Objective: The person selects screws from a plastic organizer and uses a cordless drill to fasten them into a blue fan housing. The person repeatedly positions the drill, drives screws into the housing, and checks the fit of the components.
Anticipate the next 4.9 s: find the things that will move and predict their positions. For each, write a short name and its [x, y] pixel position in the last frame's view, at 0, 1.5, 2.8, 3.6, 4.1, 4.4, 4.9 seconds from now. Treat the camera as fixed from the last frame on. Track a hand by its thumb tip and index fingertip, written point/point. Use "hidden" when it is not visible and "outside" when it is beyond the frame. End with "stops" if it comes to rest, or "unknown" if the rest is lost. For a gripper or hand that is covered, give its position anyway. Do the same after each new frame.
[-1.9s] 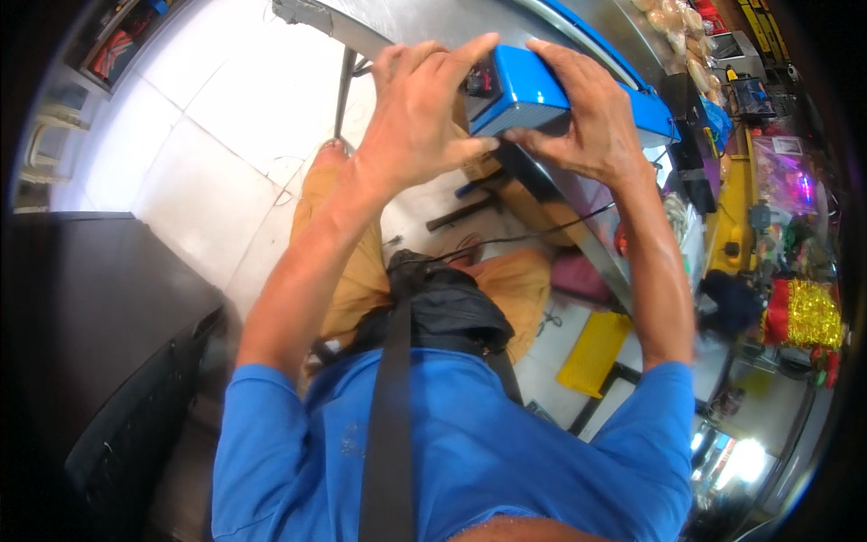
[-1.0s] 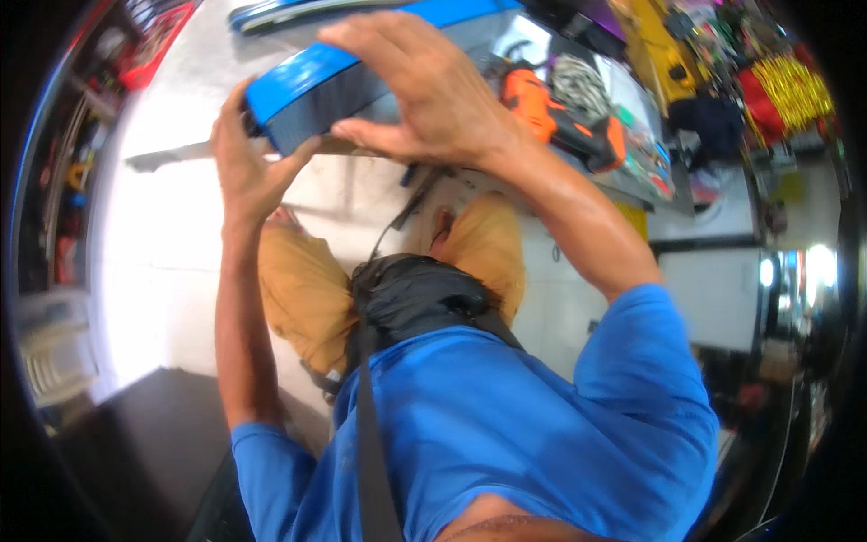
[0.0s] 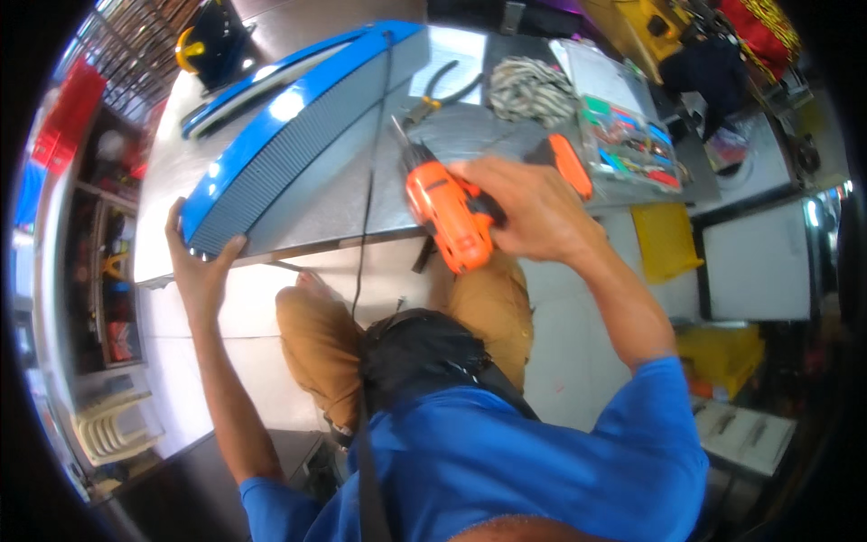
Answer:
orange cordless drill: [447, 214] [490, 191] [430, 280] [330, 308] [481, 317] [526, 327] [586, 318]
short silver drill bit: [400, 130] [451, 111] [347, 218] [258, 257] [388, 221] [450, 246] [531, 236]
small screw: hidden [283, 163] hidden [234, 256] hidden hidden hidden
left hand: [238, 239]/[183, 199] [272, 167]/[283, 161] [294, 214]/[295, 211] [221, 261]/[230, 251] [328, 173]/[328, 164] [359, 151]/[355, 129] [475, 139]/[469, 138]
right hand: [495, 218]/[459, 168] [524, 208]/[499, 144] [426, 318]/[419, 260] [331, 333]/[326, 308] [457, 326]/[455, 290] [501, 337]/[506, 311] [546, 331]/[570, 289]

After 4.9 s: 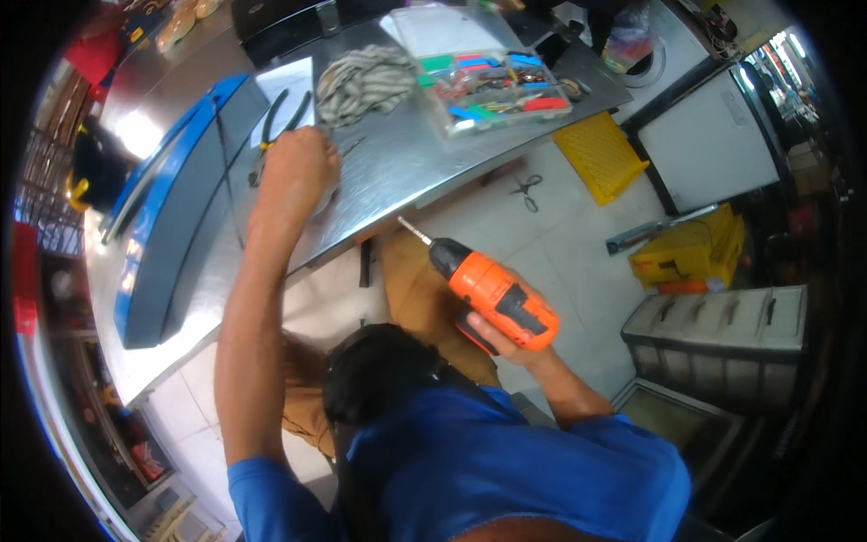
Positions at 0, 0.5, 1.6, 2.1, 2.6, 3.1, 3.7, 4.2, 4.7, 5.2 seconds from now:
orange cordless drill: [499, 295] [490, 316] [476, 314] [467, 315] [465, 318] [462, 318] [477, 343] [438, 336] [415, 359] [418, 325]
short silver drill bit: [413, 230] [432, 255] hidden hidden hidden [430, 271] [350, 314] [310, 280] [282, 283] [320, 249]
long thin metal bit: hidden hidden hidden hidden hidden hidden [280, 326] [232, 290] [196, 258] [196, 258]
left hand: [328, 156]/[323, 159] [487, 68]/[481, 56] [511, 56]/[499, 61] [502, 122]/[507, 111] [508, 109]/[506, 101] [513, 57]/[505, 63] [257, 308]/[282, 309] [226, 246]/[212, 235] [276, 329]/[298, 298] [277, 335]/[277, 291]
right hand: [469, 319]/[477, 267] [474, 333]/[479, 283] [475, 326]/[477, 287] [468, 329]/[470, 286] [465, 331]/[464, 288] [464, 333]/[459, 289] [451, 357]/[438, 315] [403, 364]/[399, 304] [371, 380]/[349, 352] [393, 314]/[377, 267]

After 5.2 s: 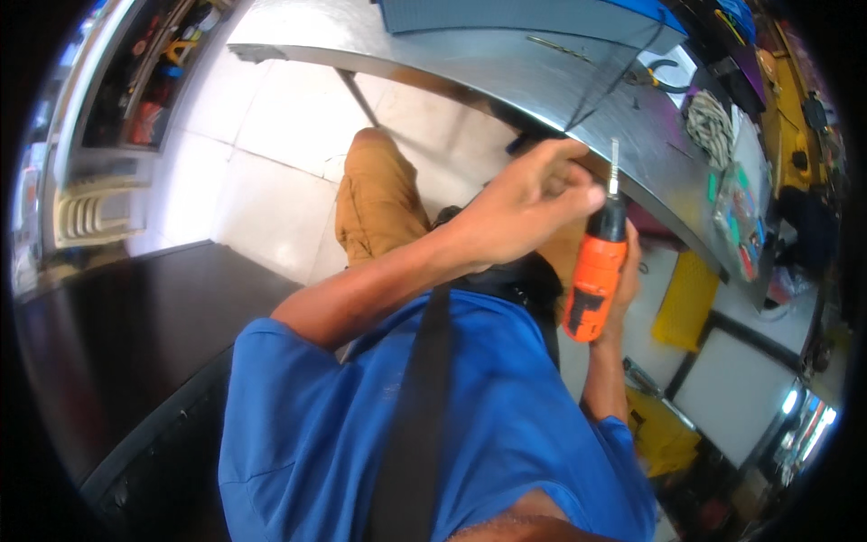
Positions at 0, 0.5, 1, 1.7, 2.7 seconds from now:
orange cordless drill: [596, 278] [612, 268] [569, 271] [574, 277] [562, 288]
short silver drill bit: [614, 165] [625, 143] [636, 118] stops
long thin metal bit: [559, 49] [559, 49] [574, 82] [595, 143] [574, 136]
left hand: [597, 187]/[584, 152] [654, 129]/[642, 112] [542, 48]/[539, 38] [585, 122]/[597, 126] [585, 146]/[591, 186]
right hand: [585, 251]/[624, 220] [597, 254]/[615, 236] [561, 263]/[581, 238] [554, 250]/[569, 239] [547, 246]/[561, 239]

